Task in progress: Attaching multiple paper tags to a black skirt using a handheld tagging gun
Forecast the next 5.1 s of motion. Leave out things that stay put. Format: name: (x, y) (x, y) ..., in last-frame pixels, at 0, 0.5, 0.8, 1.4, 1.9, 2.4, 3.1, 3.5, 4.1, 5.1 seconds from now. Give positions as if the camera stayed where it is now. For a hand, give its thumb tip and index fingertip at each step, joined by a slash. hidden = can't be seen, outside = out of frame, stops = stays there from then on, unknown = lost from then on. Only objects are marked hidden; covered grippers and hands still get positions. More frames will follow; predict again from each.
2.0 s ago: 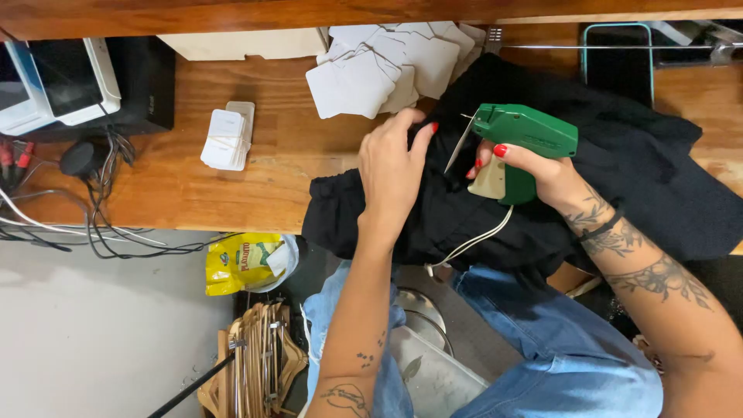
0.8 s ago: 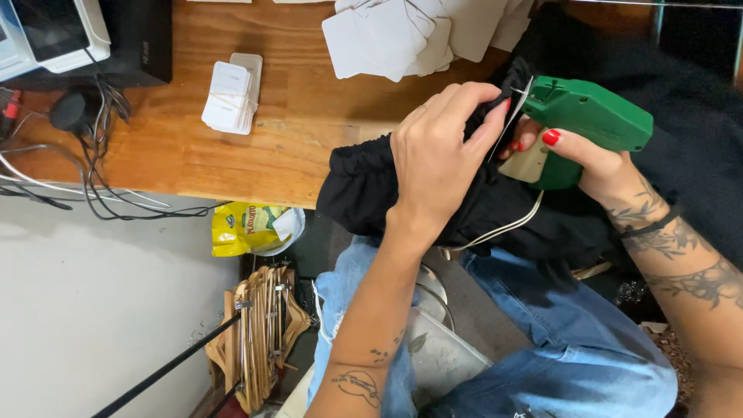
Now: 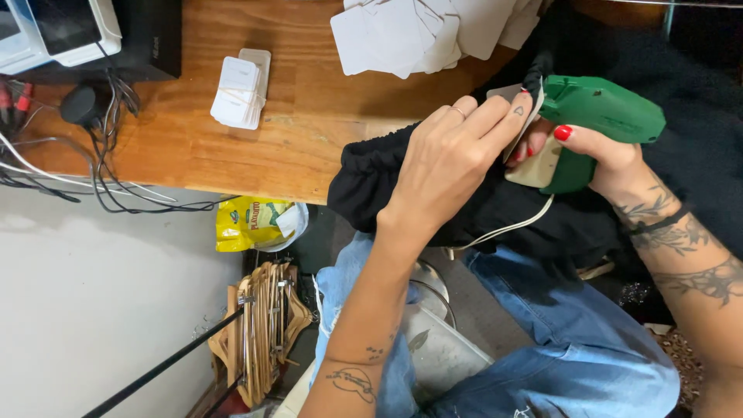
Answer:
green tagging gun: (586, 118) (571, 117) (585, 107) (606, 116) (608, 123) (630, 126) (583, 124) (568, 125) stops
rubber-banded stack of tags: (239, 91) (239, 91) (239, 91) (239, 91) (239, 91) (245, 78) (436, 111) (475, 83) (476, 87) (237, 119)
loose stack of white tags: hidden hidden hidden hidden hidden hidden hidden hidden (633, 33) (595, 66)
white paper tag: (526, 120) (510, 114) (523, 90) hidden hidden hidden hidden hidden hidden hidden
left hand: (505, 120)/(523, 97) (486, 92)/(490, 81) (530, 106)/(488, 81) (477, 60)/(469, 66) (317, 43)/(288, 25) (263, 102)/(226, 91) (434, 116)/(451, 87) (476, 87)/(487, 62) (477, 82)/(497, 68) (564, 124)/(533, 30)
right hand: (559, 130)/(534, 150) (549, 124)/(523, 142) (552, 119)/(529, 130) (564, 116)/(536, 134) (561, 116)/(538, 134) (581, 122)/(549, 131) (581, 86)/(597, 77) (567, 154)/(582, 45) (620, 45)/(673, 26) (602, 74)/(623, 50)

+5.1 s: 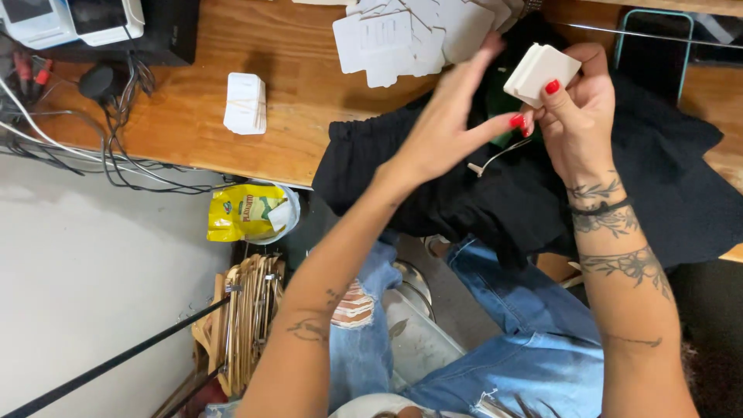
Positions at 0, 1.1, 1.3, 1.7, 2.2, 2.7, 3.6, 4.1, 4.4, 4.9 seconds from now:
green tagging gun: (502, 99) (502, 99) (502, 99) (509, 108) (587, 82) (523, 87) (522, 89) (537, 87) (528, 93) (530, 94)
black skirt: (534, 172) (534, 172) (534, 172) (534, 172) (534, 172) (534, 172) (534, 172) (520, 182) (519, 184) (519, 177)
loose stack of white tags: (541, 75) (318, 106) (312, 107) (301, 108) stops
white paper tag: hidden (518, 71) (520, 75) (445, 76) (464, 71) (476, 82) (482, 91) (493, 93) (481, 101) (483, 100)
left hand: (517, 120)/(495, 44) (317, 79)/(300, 51) (342, 68)/(320, 48) (431, 75)/(440, 62) (461, 67)/(464, 69) (473, 74)/(472, 64) (482, 84)/(488, 72) (470, 91)/(453, 70) (473, 87)/(467, 81) (470, 87)/(481, 86)
right hand: (547, 82)/(566, 65) (536, 78)/(548, 80) (536, 80)/(549, 84) (501, 106)/(531, 88) (567, 118)/(571, 61) (516, 101)/(507, 95) (515, 105)/(505, 89) (543, 100)/(521, 108) (527, 107)/(508, 109) (522, 108)/(504, 107)

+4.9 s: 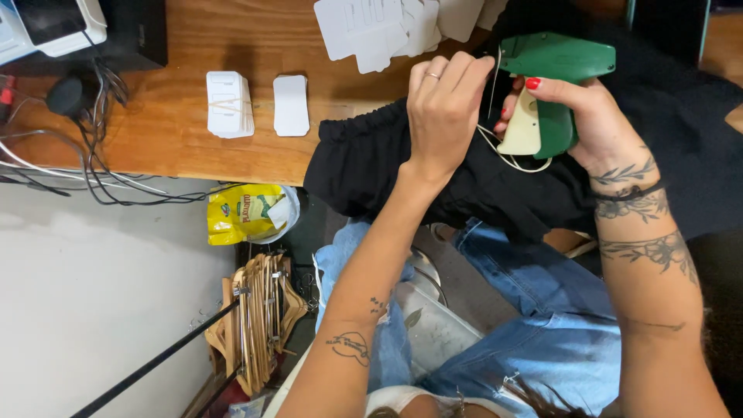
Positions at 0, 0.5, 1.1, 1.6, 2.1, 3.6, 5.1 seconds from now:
green tagging gun: (554, 72) (558, 72) (562, 69) (556, 68) (554, 70) (569, 63) (563, 79)
black skirt: (534, 160) (546, 163) (552, 164) (550, 162) (539, 164) stops
thin bunch of white tags: hidden hidden hidden hidden hidden (325, 49) (440, 59)
white paper tag: (493, 81) (497, 75) (497, 75) (505, 59) (438, 31) (411, 52) (411, 52)
left hand: (475, 66)/(487, 64) (481, 77)/(498, 53) (488, 58)/(490, 43) (514, 58)/(506, 49) (416, 8)/(419, 18) (342, 52)/outside (487, 69)/(473, 52)
right hand: (534, 85)/(512, 85) (526, 81)/(512, 97) (523, 80)/(507, 101) (530, 76)/(516, 72) (530, 82)/(512, 94) (557, 78)/(529, 88) (546, 96)/(506, 96)

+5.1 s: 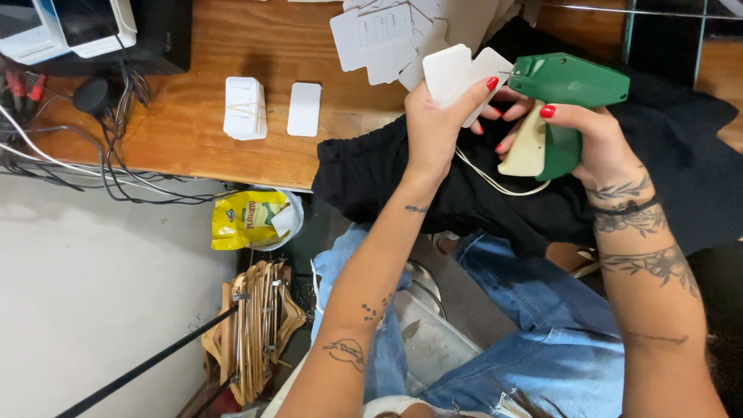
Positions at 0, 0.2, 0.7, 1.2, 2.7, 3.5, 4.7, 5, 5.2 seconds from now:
green tagging gun: (563, 95) (565, 90) (561, 91) (576, 78) (556, 97) (552, 90) (601, 81) (594, 80) (567, 91)
thin bunch of white tags: (447, 74) (447, 74) (458, 84) (440, 74) (489, 120) (466, 81) (473, 71) (476, 78) (447, 67)
white paper tag: (488, 79) (488, 78) (484, 79) (514, 75) (507, 88) hidden hidden hidden hidden
white paper tag: hidden hidden hidden hidden hidden hidden (506, 88) (510, 85) (492, 69)
left hand: (491, 84)/(478, 69) (494, 82)/(480, 71) (486, 83)/(483, 76) (432, 85)/(438, 54) (474, 102)/(496, 79) (472, 75)/(473, 62) (516, 96)/(503, 92) (514, 90)/(505, 87) (492, 69)/(484, 65)
right hand: (547, 111)/(509, 110) (547, 109)/(516, 114) (538, 110)/(518, 100) (563, 89)/(537, 100) (524, 107)/(526, 133) (529, 106)/(512, 103) (539, 95)/(554, 86) (534, 94)/(546, 86) (520, 108)/(514, 100)

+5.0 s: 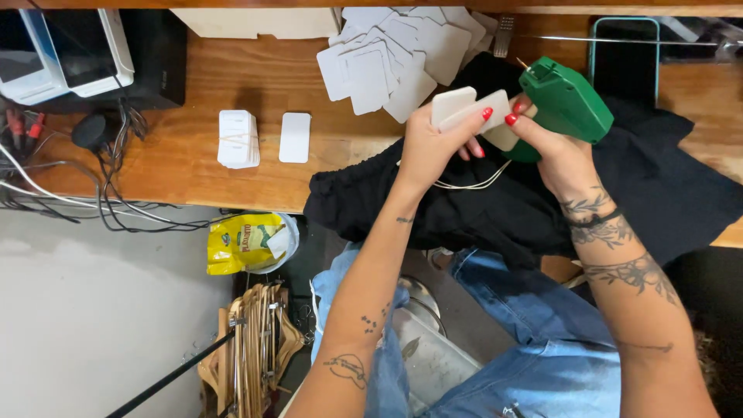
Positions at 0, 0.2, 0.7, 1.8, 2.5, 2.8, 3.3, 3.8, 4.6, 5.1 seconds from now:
green tagging gun: (561, 104) (536, 117) (526, 111) (562, 99) (526, 113) (525, 117) (522, 123) (520, 122) (516, 114) (516, 113)
thin bunch of white tags: (453, 106) (426, 97) (426, 95) (415, 92) (425, 108) (437, 112) (463, 131) (469, 139) (440, 107) (451, 111)
white paper tag: (484, 111) (467, 97) (460, 94) (513, 86) (470, 113) (467, 116) (472, 114) (476, 113) (469, 118) (466, 87)
left hand: (488, 116)/(480, 113) (467, 98)/(460, 93) (459, 101)/(459, 85) (424, 87)/(438, 84) (443, 105)/(434, 107) (452, 109)/(448, 101) (452, 127)/(463, 106) (458, 130)/(471, 102) (440, 113)/(441, 102) (448, 107)/(451, 103)
right hand: (508, 118)/(519, 110) (494, 133)/(489, 125) (509, 125)/(490, 128) (545, 111)/(520, 116) (508, 126)/(494, 134) (503, 130)/(490, 138) (482, 135)/(481, 125) (484, 132)/(486, 111) (494, 126)/(485, 137) (492, 123)/(481, 130)

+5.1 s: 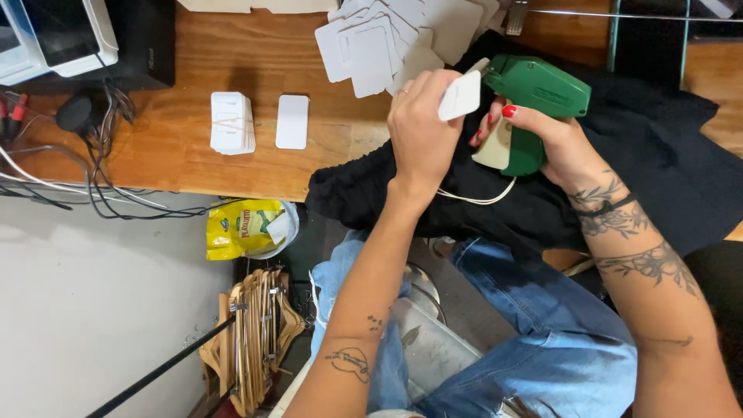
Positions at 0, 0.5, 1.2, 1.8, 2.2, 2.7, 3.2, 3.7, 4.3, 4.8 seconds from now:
green tagging gun: (532, 99) (540, 97) (546, 106) (544, 102) (547, 101) (543, 102) (543, 99) (547, 100) (553, 95) (531, 105)
thin bunch of white tags: (460, 96) (310, 51) (428, 60) (435, 63) (439, 67) (439, 67) (440, 68) (440, 69) (404, 57) (436, 92)
white paper tag: hidden hidden (470, 77) (477, 76) (478, 77) (477, 76) (478, 77) (479, 77) (494, 85) (470, 108)
left hand: (457, 92)/(460, 88) (315, 51)/(309, 40) (477, 70)/(459, 55) (470, 65)/(462, 49) (473, 66)/(469, 60) (470, 65)/(466, 58) (472, 66)/(467, 59) (473, 67)/(468, 60) (411, 64)/(423, 45) (450, 93)/(448, 87)
right hand: (505, 110)/(492, 117) (515, 107)/(502, 120) (518, 116)/(500, 124) (514, 114)/(499, 120) (518, 112)/(499, 119) (514, 113)/(499, 121) (516, 113)/(499, 118) (518, 113)/(499, 123) (533, 108)/(513, 117) (510, 119)/(495, 131)

